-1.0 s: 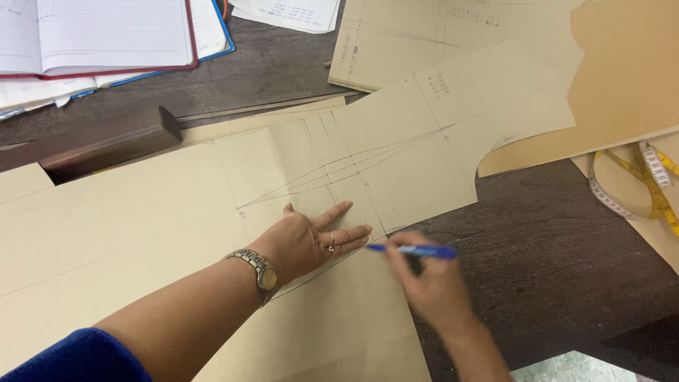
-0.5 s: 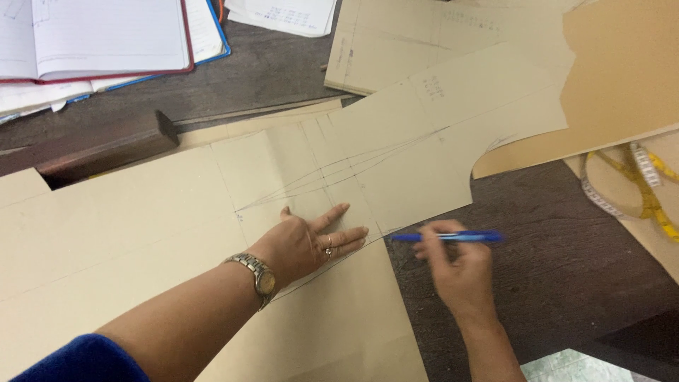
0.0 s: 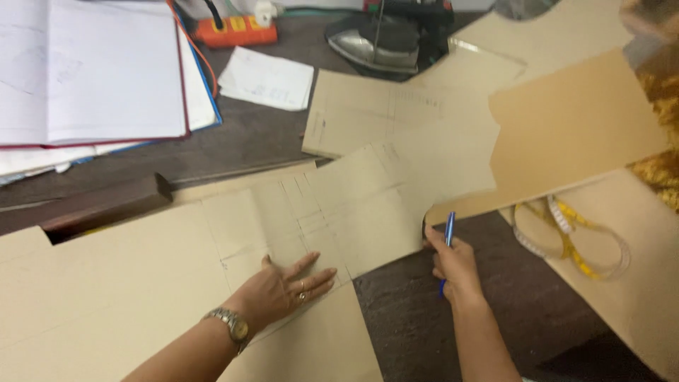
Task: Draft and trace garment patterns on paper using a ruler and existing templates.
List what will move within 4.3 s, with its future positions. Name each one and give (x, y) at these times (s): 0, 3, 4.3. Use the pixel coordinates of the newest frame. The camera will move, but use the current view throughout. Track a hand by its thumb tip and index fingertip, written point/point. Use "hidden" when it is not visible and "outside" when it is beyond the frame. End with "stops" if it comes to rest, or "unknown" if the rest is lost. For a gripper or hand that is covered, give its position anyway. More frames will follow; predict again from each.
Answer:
blue ballpoint pen: (448, 244) (398, 276) (328, 311)
long cardboard dress pattern template: (239, 255) (466, 122) (466, 122)
left hand: (268, 295)/(331, 286) outside outside
right hand: (427, 228)/(428, 243) (382, 264)/(372, 254) (314, 306)/(313, 289)

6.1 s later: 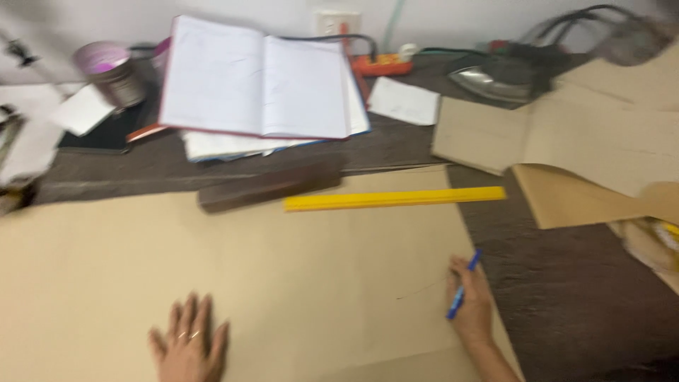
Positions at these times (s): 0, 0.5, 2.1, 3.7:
blue ballpoint pen: (463, 285) (464, 284) (463, 268) (565, 188)
long cardboard dress pattern template: (594, 143) (594, 143) (594, 143) (616, 145)
long dark wooden block weight: (272, 185) (272, 185) (357, 180) (354, 148)
left hand: (225, 327)/(207, 298) (243, 283)/(237, 251) (351, 194)/(358, 175) (362, 325)/(348, 294)
right hand: (453, 281)/(451, 265) (452, 280)/(456, 254) (443, 273)/(443, 270) (570, 161)/(558, 170)

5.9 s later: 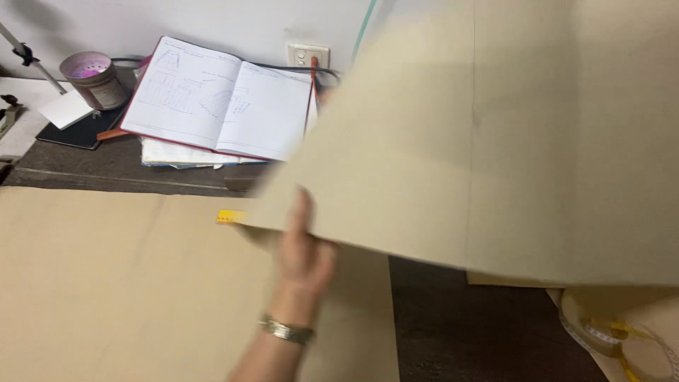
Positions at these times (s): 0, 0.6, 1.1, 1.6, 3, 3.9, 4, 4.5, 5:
blue ballpoint pen: hidden (435, 285) (421, 306) (495, 318) (480, 315) (478, 316) (478, 316) (478, 314) (476, 309)
long cardboard dress pattern template: (477, 149) (304, 250) (287, 254) (292, 256) (316, 232) stops
left hand: (303, 197)/(310, 176) (169, 285)/(167, 281) (160, 316)/(158, 301) (286, 319)/(287, 278) (380, 247)/(385, 216) (380, 247)/(384, 218) (380, 247)/(384, 217) (380, 248)/(384, 219) (387, 253)/(382, 222)

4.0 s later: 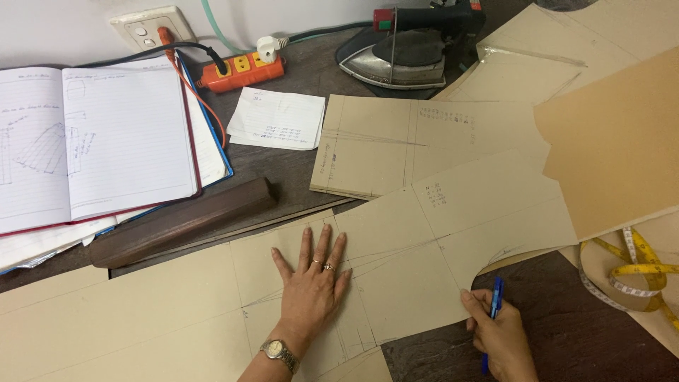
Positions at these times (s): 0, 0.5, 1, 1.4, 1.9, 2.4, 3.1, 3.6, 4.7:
blue ballpoint pen: (493, 313) (494, 313) (491, 313) (491, 312) (492, 311) (492, 311) (493, 312) (546, 320) (352, 277)
long cardboard dress pattern template: (255, 303) (254, 304) (254, 305) (255, 306) (256, 305) (256, 305) (253, 304) (253, 302) (268, 297)
left hand: (350, 272)/(343, 235) (351, 272)/(343, 235) (362, 279)/(343, 236) (361, 280)/(344, 235) (363, 278)/(345, 234) (363, 278)/(345, 236) (362, 281)/(342, 234) (364, 279)/(342, 234) (308, 302)/(290, 261)
right hand: (464, 292)/(463, 302) (465, 291)/(464, 302) (461, 291)/(459, 298) (461, 290)/(460, 297) (463, 289)/(461, 296) (464, 288)/(461, 296) (462, 289)/(464, 296) (540, 279)/(505, 290) (334, 283)/(334, 260)

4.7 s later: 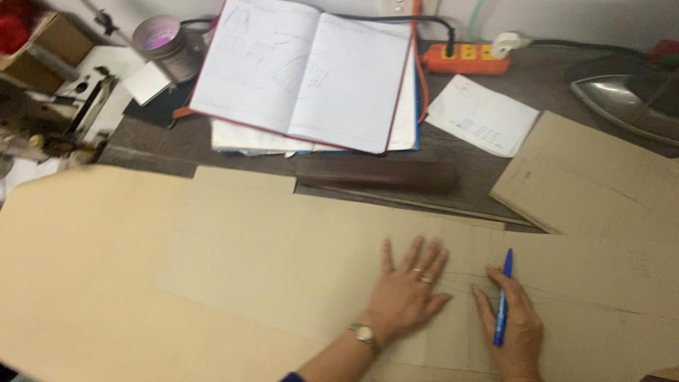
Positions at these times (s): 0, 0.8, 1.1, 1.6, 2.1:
long cardboard dress pattern template: (408, 271) (387, 274) (389, 267) (390, 268) (403, 270)
left hand: (449, 296)/(444, 250) (213, 279)/(268, 274) (197, 281)/(266, 271) (266, 264)/(279, 274) (276, 290)/(292, 259)

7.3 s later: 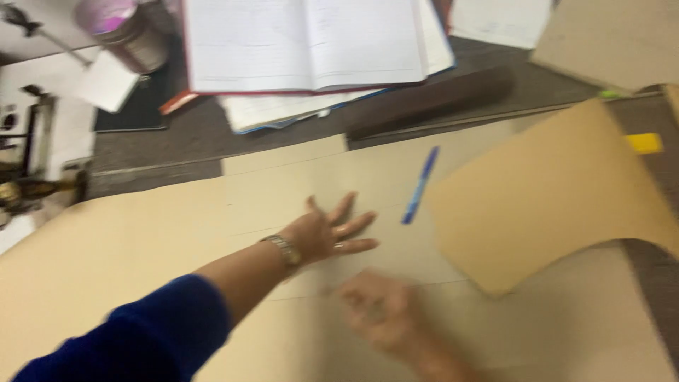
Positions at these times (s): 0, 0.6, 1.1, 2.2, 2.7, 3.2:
long cardboard dress pattern template: (424, 218) (406, 224) (409, 224) (409, 216) stops
short brown pencil: (366, 302) (264, 323) (263, 324) (441, 296) (512, 287) (543, 284)
left hand: (287, 264)/(374, 244) (295, 264)/(370, 248) (303, 256)/(370, 247) (280, 276)/(371, 247) (282, 266)/(371, 252) (282, 260)/(370, 252)
right hand: (353, 306)/(343, 292) (256, 322)/(263, 329) (258, 322)/(261, 328) (434, 296)/(432, 293) (509, 284)/(505, 284) (540, 283)/(532, 279)

